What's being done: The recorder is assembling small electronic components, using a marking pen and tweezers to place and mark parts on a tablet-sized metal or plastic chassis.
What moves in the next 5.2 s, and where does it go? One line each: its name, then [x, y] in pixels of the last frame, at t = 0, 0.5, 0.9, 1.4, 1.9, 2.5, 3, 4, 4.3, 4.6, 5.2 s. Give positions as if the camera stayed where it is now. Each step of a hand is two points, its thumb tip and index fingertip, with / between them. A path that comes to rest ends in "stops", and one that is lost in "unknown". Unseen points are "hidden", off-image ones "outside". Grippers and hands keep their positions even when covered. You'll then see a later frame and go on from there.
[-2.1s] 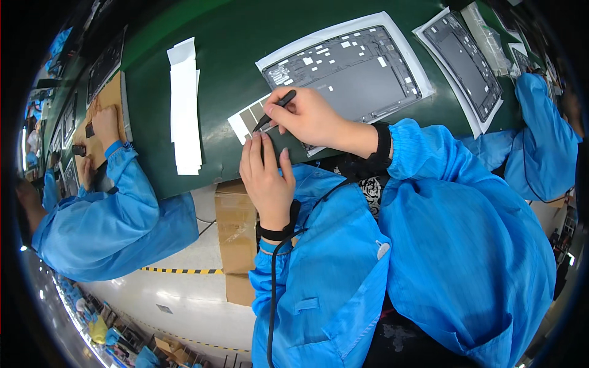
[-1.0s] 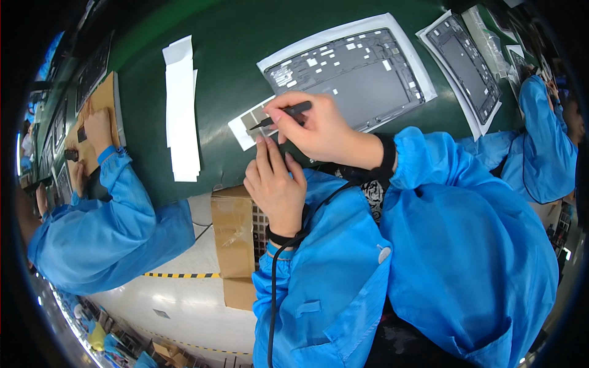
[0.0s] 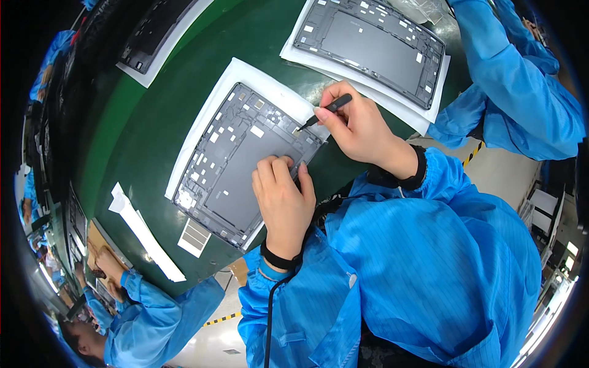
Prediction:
black tweezers: [325, 111] [325, 117] [335, 101] [308, 111] [308, 116] [319, 118] [321, 119] [317, 115] [351, 70] [321, 115] [272, 133]
gray tablet chassis with white liner: [247, 164] [247, 164] [247, 164] [243, 164] [236, 161] [86, 141] [101, 137] [86, 165] stops
gray tablet chassis with white liner: [158, 32] [158, 32] [158, 32] [158, 32] [158, 32] [158, 32] [158, 32] [113, 38] [208, 161] [232, 164] [238, 156]
left hand: [300, 167]/[289, 163] [316, 156]/[294, 135] [322, 148]/[299, 128] [215, 229]/[211, 236] [197, 226]/[203, 220] [65, 205]/[67, 201] [89, 133]/[87, 143] [55, 130]/[62, 132] [147, 245]/[144, 228] [201, 225]/[192, 218] [263, 225]/[230, 213]
right hand: [317, 114]/[323, 103] [318, 122]/[324, 109] [338, 106]/[326, 97] [317, 125]/[305, 114] [314, 129]/[302, 116] [321, 131]/[311, 120] [330, 132]/[316, 120] [316, 126]/[306, 111] [376, 93]/[351, 58] [317, 131]/[307, 107] [282, 145]/[265, 126]

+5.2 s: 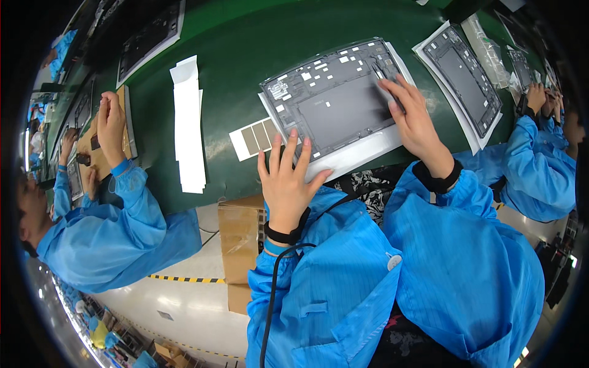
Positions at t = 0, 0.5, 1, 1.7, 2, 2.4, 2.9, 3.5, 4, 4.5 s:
black tweezers: [389, 90] [400, 102] [426, 113] [277, 130] [277, 128] [275, 130] [304, 114] [330, 141] [330, 140] [340, 121]
gray tablet chassis with white liner: [333, 99] [340, 110] stops
small gray adhesive patch: hidden hidden hidden hidden hidden [251, 147] [265, 130] [298, 154] stops
left hand: [325, 169]/[306, 140] [325, 176]/[281, 131] [322, 172]/[277, 138] [320, 171]/[284, 147] [320, 170]/[283, 146] [320, 171]/[284, 147] [319, 172]/[282, 146] [292, 160]/[279, 146] [295, 154]/[279, 145] [290, 156]/[272, 148]
right hand: [393, 102]/[387, 83] [403, 117]/[397, 94] [414, 113]/[408, 99] [269, 133]/[269, 133] [271, 129]/[269, 130] [270, 130]/[269, 132] [297, 111]/[289, 107] [326, 138]/[321, 139] [325, 140]/[321, 140] [338, 114]/[334, 117]

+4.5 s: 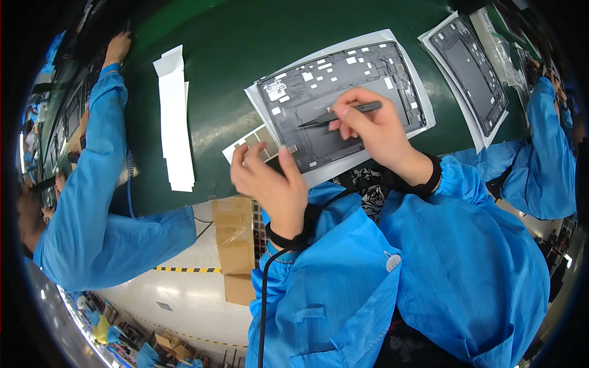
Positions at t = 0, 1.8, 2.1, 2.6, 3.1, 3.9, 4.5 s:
black tweezers: [340, 115] [313, 97] [312, 97] [348, 95] [270, 128] [271, 123] [441, 94]
small gray adhesive patch: hidden hidden hidden hidden [245, 146] [243, 145] [416, 100]
left hand: [284, 151]/[265, 142] [275, 124]/[267, 129] [274, 113]/[265, 117] [266, 120]/[258, 123] [295, 164]/[275, 144] [292, 165]/[275, 145] [374, 144]/[372, 132]
right hand: [337, 107]/[333, 110] [306, 92]/[303, 92] [312, 88]/[309, 91] [346, 87]/[342, 92] [264, 129]/[265, 128] [263, 120]/[256, 119] [441, 86]/[434, 86]

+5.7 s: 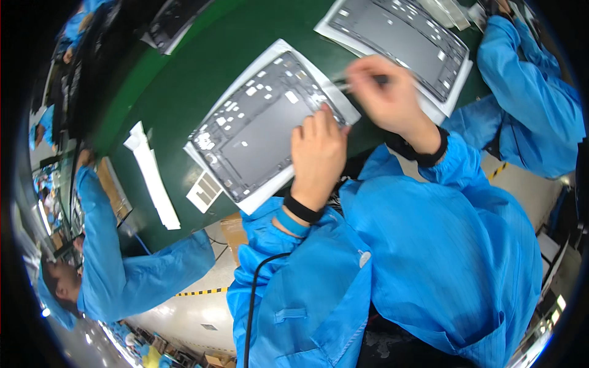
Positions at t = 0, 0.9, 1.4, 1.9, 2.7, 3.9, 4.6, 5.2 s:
black tweezers: [359, 82] [325, 86] [334, 92] [331, 91] [341, 95] [328, 81] [210, 187] [202, 182]
gray tablet chassis with white liner: [267, 127] [248, 125] [209, 94] outside outside hidden hidden hidden
gray tablet chassis with white liner: [175, 22] [175, 22] [175, 22] [175, 22] [175, 27] [255, 136] [262, 128] [262, 128]
left hand: [345, 131]/[328, 106] [184, 165]/[192, 160] [140, 132]/[152, 126] outside/[169, 1] [140, 66]/[140, 71] [222, 170]/[202, 166] [257, 188]/[231, 180] [259, 188]/[233, 179]
right hand: [366, 73]/[360, 68] [334, 107]/[328, 101] [335, 111]/[334, 105] [327, 115]/[326, 108] [340, 114]/[337, 106] [328, 93]/[323, 88] [204, 193]/[208, 187] [199, 186]/[201, 181]

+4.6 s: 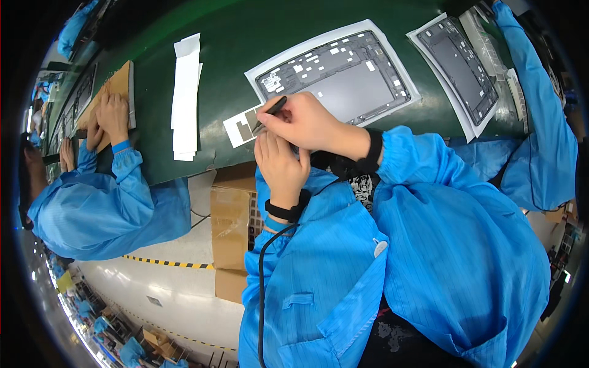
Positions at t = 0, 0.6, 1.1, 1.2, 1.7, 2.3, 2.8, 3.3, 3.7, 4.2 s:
black tweezers: [270, 114] [254, 110] [263, 101] [282, 87] [298, 82] [300, 80] [276, 108] [270, 108] stops
small gray adhesive patch: hidden [240, 125] [241, 119] [250, 104] [274, 100] [274, 97] hidden hidden hidden hidden
left hand: [304, 141]/[281, 124] [303, 144]/[280, 125] [304, 141]/[280, 122] [304, 139]/[278, 118] [277, 124]/[266, 112] [287, 117]/[271, 101] [291, 146]/[275, 125] [294, 145]/[279, 127] stops
right hand: [264, 116]/[265, 115] [251, 112]/[250, 111] [259, 102]/[251, 96] [277, 88]/[266, 81] [293, 79]/[284, 76] [294, 79]/[287, 80] [271, 107]/[270, 109] [265, 110]/[264, 111] [262, 107]/[261, 110] [266, 103]/[260, 104]

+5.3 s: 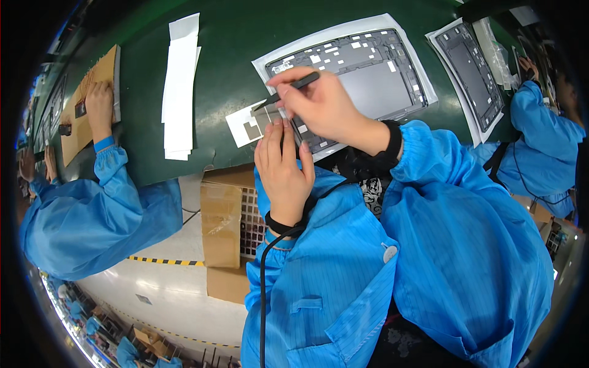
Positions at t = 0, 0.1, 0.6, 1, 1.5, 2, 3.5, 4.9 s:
black tweezers: [286, 91] [322, 85] [331, 107] [331, 110] [352, 101] [289, 94] [445, 80] [437, 87]
small gray adhesive patch: [253, 112] [286, 105] [300, 127] [300, 127] [295, 127] hidden hidden hidden
small gray adhesive patch: hidden hidden hidden hidden hidden [257, 108] [424, 83] hidden
left hand: [301, 144]/[288, 124] [300, 145]/[287, 123] [291, 138]/[284, 124] [290, 136]/[284, 136] [293, 126]/[287, 137] [292, 138]/[276, 122] [350, 124]/[346, 109] [411, 123]/[408, 94]
right hand: [279, 89]/[269, 86] [312, 84]/[299, 79] [327, 107]/[318, 108] [327, 112]/[319, 113] [344, 98]/[336, 98] [286, 94]/[281, 96] [448, 75]/[443, 62] [433, 87]/[432, 77]

